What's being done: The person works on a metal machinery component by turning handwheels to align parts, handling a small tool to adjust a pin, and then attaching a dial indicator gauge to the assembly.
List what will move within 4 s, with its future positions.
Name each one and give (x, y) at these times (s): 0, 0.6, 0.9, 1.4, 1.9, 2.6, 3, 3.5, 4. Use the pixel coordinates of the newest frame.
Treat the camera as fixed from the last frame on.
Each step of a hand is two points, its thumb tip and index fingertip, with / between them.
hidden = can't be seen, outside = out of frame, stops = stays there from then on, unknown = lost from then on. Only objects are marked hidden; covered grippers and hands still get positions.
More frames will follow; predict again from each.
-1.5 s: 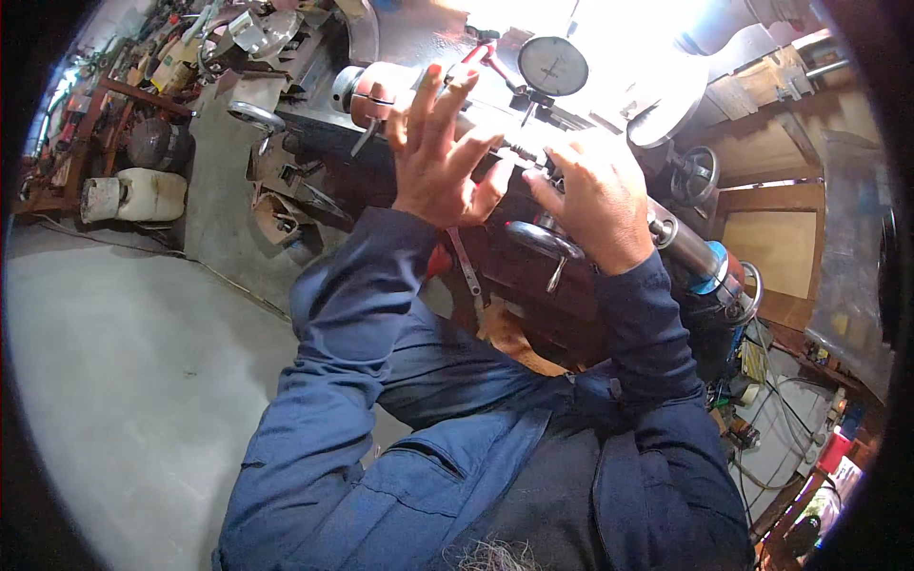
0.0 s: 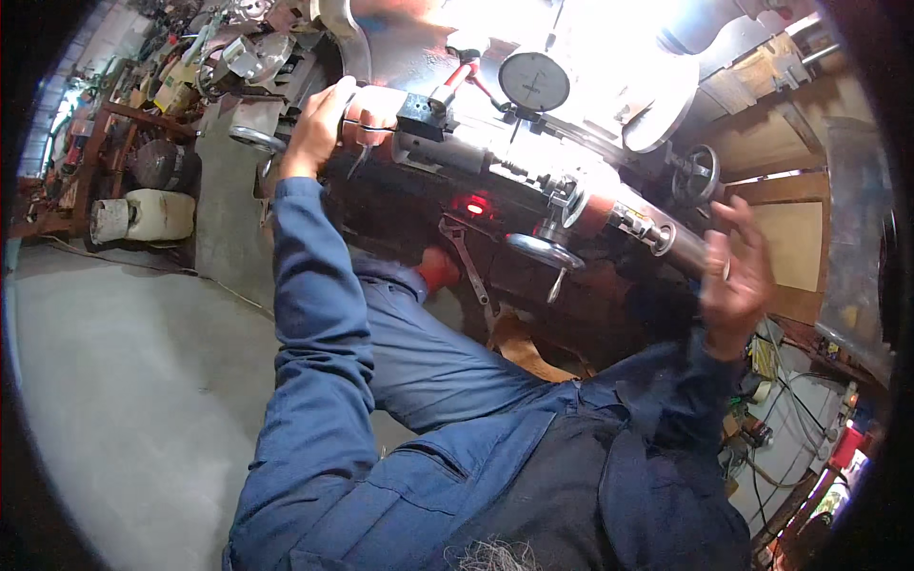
left hand: (347, 87)/(367, 96) (349, 86)/(362, 85) (310, 79)/(330, 77) (315, 83)/(329, 82) (321, 79)/(339, 77) (312, 92)/(350, 62) (342, 104)/(339, 88) (346, 92)/(356, 89) (460, 181)/(474, 183)
right hand: (718, 234)/(729, 206) (751, 291)/(746, 283) (740, 306)/(738, 299) (777, 284)/(766, 279) (744, 281)/(738, 282) (763, 276)/(753, 271) (771, 271)/(750, 231) (771, 264)/(761, 239) (731, 310)/(729, 303)

